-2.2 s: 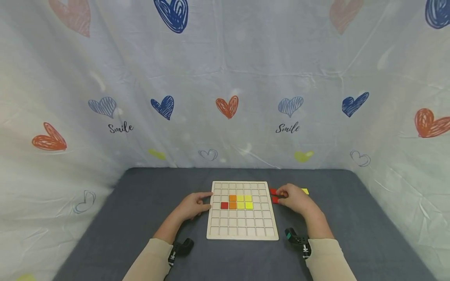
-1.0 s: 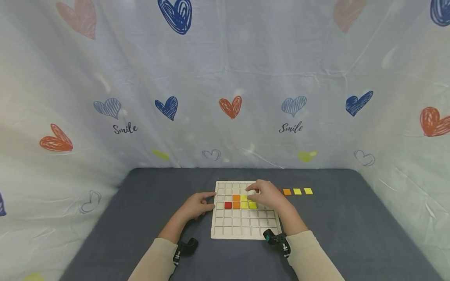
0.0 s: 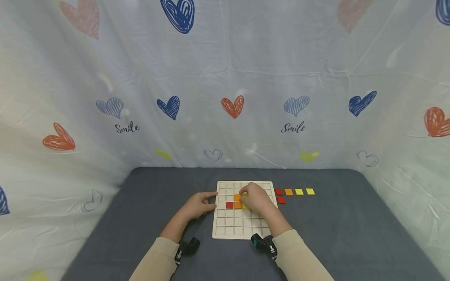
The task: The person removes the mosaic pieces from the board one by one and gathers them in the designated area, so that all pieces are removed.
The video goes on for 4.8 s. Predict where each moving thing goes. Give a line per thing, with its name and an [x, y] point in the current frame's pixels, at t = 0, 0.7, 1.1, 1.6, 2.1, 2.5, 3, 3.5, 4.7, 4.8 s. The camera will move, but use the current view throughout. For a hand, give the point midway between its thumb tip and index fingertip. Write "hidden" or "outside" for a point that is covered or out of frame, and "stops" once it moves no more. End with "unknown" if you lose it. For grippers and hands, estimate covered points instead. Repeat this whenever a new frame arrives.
orange square tile: [237, 197] [240, 195] [248, 187] [262, 184] [281, 184] [292, 192] [292, 199] [292, 201] hidden hidden
right hand: [238, 197] [239, 196] [248, 189] [264, 184] [283, 184] [293, 192] [294, 201] [294, 199] [256, 190] [252, 192]

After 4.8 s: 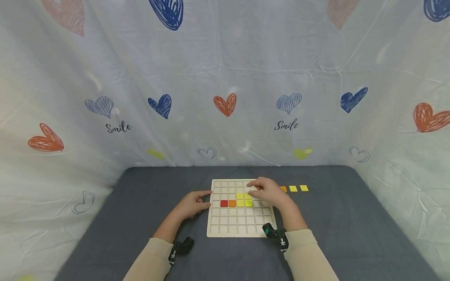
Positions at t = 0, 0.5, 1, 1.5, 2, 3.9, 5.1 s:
yellow square tile: [240, 196] [240, 196] [239, 195] [240, 195] [245, 187] [296, 197] [296, 197]
right hand: [246, 190] [241, 195] [240, 196] [240, 196] [247, 188] [299, 197] [292, 183]

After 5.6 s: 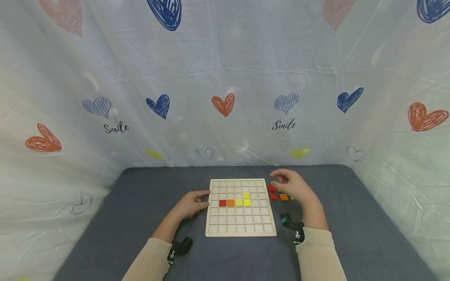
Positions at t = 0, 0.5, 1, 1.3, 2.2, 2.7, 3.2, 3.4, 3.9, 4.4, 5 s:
yellow square tile: [246, 195] [246, 195] [246, 195] [246, 195] [246, 188] [257, 180] [273, 176] [281, 176] [301, 180] [306, 191] [305, 194]
right hand: [270, 180] [253, 188] [248, 194] [247, 195] [248, 189] [259, 181] [276, 177] [283, 177] [302, 181] [309, 191] [309, 195]

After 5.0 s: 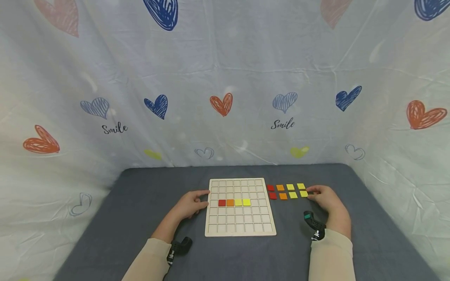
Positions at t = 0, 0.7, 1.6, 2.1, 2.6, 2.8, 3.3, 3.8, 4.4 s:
red square tile: [222, 203] [222, 203] [222, 203] [222, 203] [222, 203] [222, 203] [222, 203] [222, 203] [228, 191]
right hand: [308, 194] [299, 182] [269, 175] [246, 181] [229, 192] [225, 197] [222, 204] [223, 203] [228, 193]

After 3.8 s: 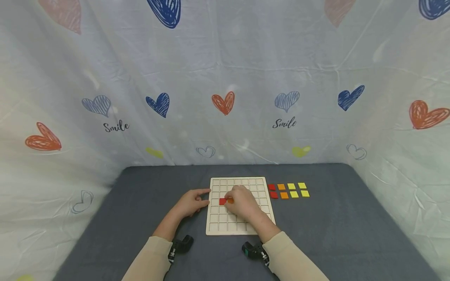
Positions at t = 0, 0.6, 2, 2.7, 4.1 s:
red square tile: [223, 201] [229, 190] [270, 195] [275, 204] hidden
right hand: [224, 202] [229, 192] [271, 196] [277, 205] [253, 193]

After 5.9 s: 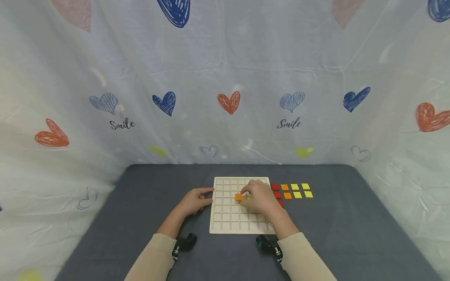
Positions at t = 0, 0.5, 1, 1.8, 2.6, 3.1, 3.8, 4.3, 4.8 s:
orange square tile: [238, 197] [254, 190] [273, 189] [291, 204] stops
right hand: [240, 198] [255, 191] [275, 190] [294, 204] [293, 193] [276, 186] [247, 199] [243, 202] [243, 201]

